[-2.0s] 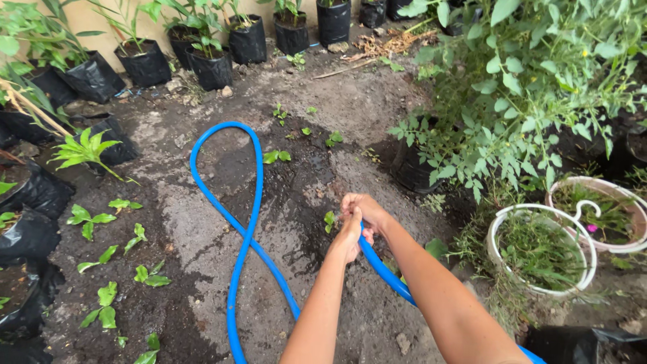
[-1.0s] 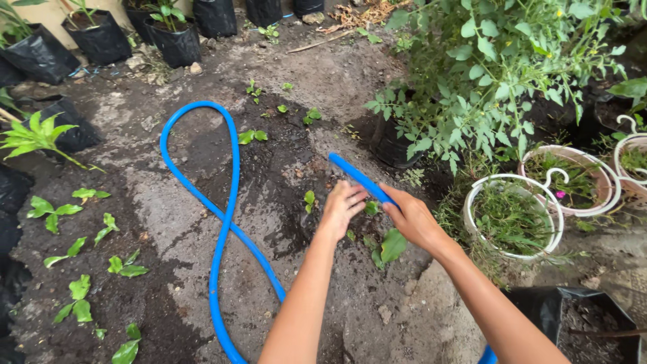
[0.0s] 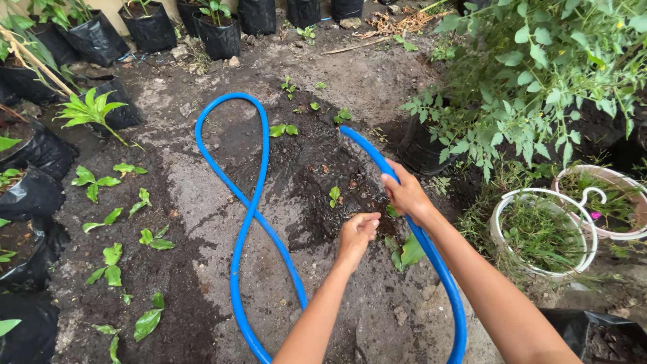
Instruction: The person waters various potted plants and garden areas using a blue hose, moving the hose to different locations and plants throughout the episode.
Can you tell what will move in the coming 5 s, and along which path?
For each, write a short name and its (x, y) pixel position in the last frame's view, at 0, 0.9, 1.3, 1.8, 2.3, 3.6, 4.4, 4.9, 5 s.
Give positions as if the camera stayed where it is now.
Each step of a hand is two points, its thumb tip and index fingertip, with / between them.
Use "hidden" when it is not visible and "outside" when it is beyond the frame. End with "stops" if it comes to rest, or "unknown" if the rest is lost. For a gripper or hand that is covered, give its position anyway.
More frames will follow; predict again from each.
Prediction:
blue garden hose: (378, 160) (414, 189) (455, 234) (441, 271) (477, 294) (600, 320) stops
left hand: (377, 224)/(379, 215) (362, 244)/(361, 232) (352, 230)/(352, 224) (354, 247)/(358, 250) (399, 240)/(400, 238) (575, 295)/(552, 260) (535, 266)/(533, 250) (536, 257)/(539, 243) (537, 258)/(539, 245)
right hand: (383, 178)/(383, 163) (427, 210)/(425, 193) (472, 262)/(472, 239) (469, 301)/(464, 274) (506, 334)/(501, 306) outside/(626, 352) outside/(625, 346) stops

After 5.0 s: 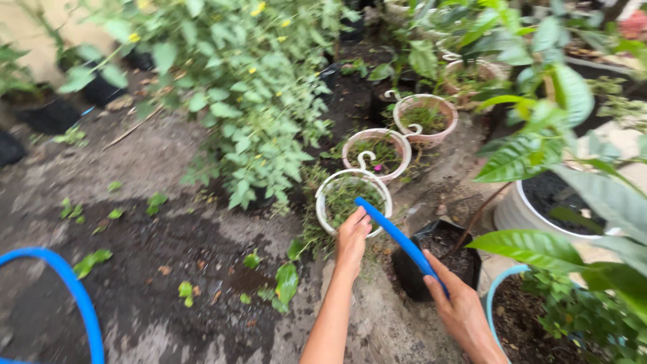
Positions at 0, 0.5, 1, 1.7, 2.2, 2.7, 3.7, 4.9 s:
blue garden hose: (407, 245) (411, 242) (416, 240) (386, 240) (411, 189) (410, 185) (421, 204) (480, 279)
left hand: (365, 221)/(363, 208) (363, 220)/(350, 206) (359, 225)/(342, 207) (373, 221)/(353, 201) (378, 220)/(366, 199) (375, 224)/(364, 204) (385, 231)/(375, 210) (429, 267)/(424, 250)
right hand: (427, 279)/(429, 252) (431, 276)/(433, 249) (434, 272)/(437, 247) (397, 268)/(398, 242) (414, 212)/(419, 194) (411, 205)/(417, 188) (424, 226)/(429, 206) (496, 315)/(501, 288)

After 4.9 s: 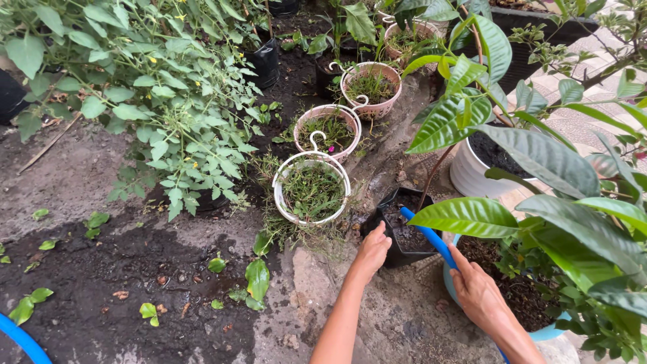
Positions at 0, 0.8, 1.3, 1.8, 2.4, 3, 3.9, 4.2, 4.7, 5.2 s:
blue garden hose: (435, 240) (426, 233) (436, 249) (433, 248) (435, 244) (438, 245) (434, 244) (423, 251) (275, 222) (200, 188)
left hand: (389, 239)/(382, 222) (387, 234)/(381, 218) (387, 232)/(381, 218) (389, 232)/(383, 217) (388, 223)/(381, 215) (383, 219)/(377, 214) (381, 219)/(377, 213) (374, 226)/(371, 218) (238, 209)/(244, 201) (209, 257)/(207, 245)
right hand: (454, 271)/(455, 243) (434, 253)/(436, 227) (456, 271)/(452, 252) (454, 273)/(450, 247) (454, 269)/(452, 244) (453, 267)/(451, 241) (455, 277)/(453, 250) (442, 279)/(440, 250) (302, 246)/(292, 219) (203, 203)/(207, 190)

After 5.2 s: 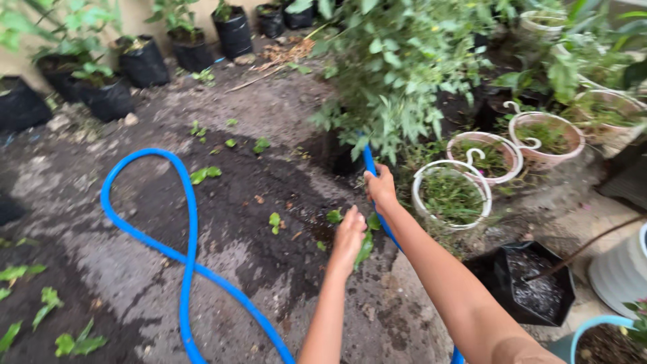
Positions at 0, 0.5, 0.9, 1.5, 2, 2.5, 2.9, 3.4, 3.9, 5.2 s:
blue garden hose: (369, 162) (338, 174) (345, 176) (329, 196) (309, 188) (321, 189) (319, 180) (323, 149) (303, 136) (307, 121)
left hand: (360, 216)/(355, 207) (351, 224)/(337, 210) (350, 228)/(339, 213) (330, 226)/(325, 211) (308, 216)/(303, 200) (322, 210)/(318, 201) (331, 200)/(312, 181) (328, 152)/(316, 137) (303, 147)/(300, 134) (300, 134)/(304, 120)
right hand: (365, 174)/(371, 166) (333, 174)/(338, 168) (338, 181)/(347, 168) (323, 173)/(326, 162) (312, 156)/(315, 152) (324, 161)/(328, 159) (320, 151)/(322, 151) (326, 137)/(328, 131) (384, 63)/(389, 44) (389, 67)/(391, 53)

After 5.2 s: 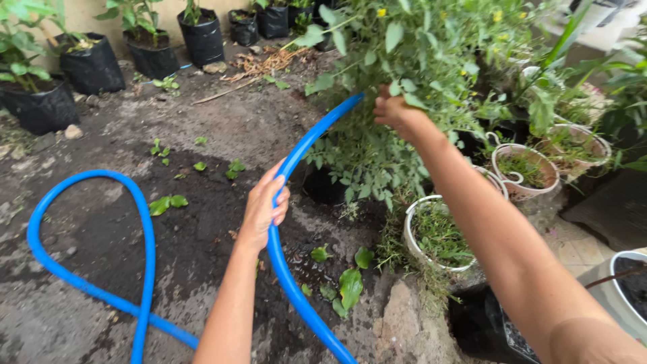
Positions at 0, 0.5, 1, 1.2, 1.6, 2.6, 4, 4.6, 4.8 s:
blue garden hose: (290, 164) (279, 170) (279, 164) (282, 166) (290, 161) (304, 161) (289, 233) (302, 215) (294, 196)
left hand: (283, 180)/(287, 160) (268, 189)/(274, 172) (274, 183)/(275, 171) (275, 185)/(278, 170) (283, 173)/(286, 165) (296, 174)/(300, 166) (294, 240)/(289, 236) (285, 265)/(285, 259) (273, 273)/(274, 268)
right hand: (380, 100)/(381, 84) (325, 128)/(342, 112) (317, 208)/(315, 189) (357, 211)/(381, 199) (361, 150)/(369, 138) (371, 118)/(374, 119) (303, 236)/(297, 235) (308, 222)/(302, 211) (301, 206)/(296, 195)

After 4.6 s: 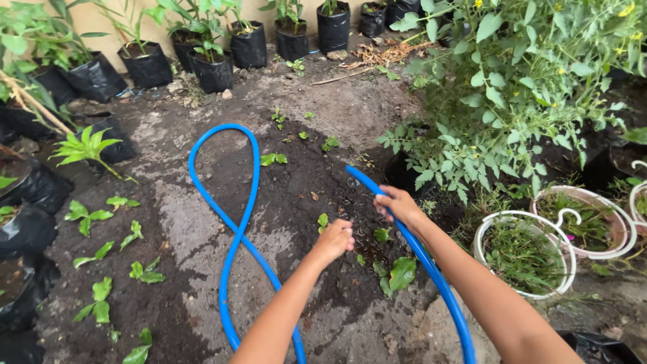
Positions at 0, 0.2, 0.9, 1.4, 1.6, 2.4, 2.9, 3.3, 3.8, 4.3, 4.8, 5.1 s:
blue garden hose: (376, 190) (373, 171) (382, 182) (358, 172) (347, 172) (187, 243) (167, 350) outside outside outside outside outside
left hand: (348, 229)/(350, 225) (336, 233)/(338, 230) (316, 242)/(320, 236) (259, 282)/(264, 274) (240, 297)/(246, 288) (206, 357)/(211, 341) outside outside outside outside outside outside
right hand: (379, 197)/(376, 187) (378, 181)/(376, 171) (389, 193)/(385, 184) (360, 181)/(358, 173) (347, 180)/(349, 171) (199, 251)/(192, 241) (181, 349)/(172, 341) outside outside outside outside outside

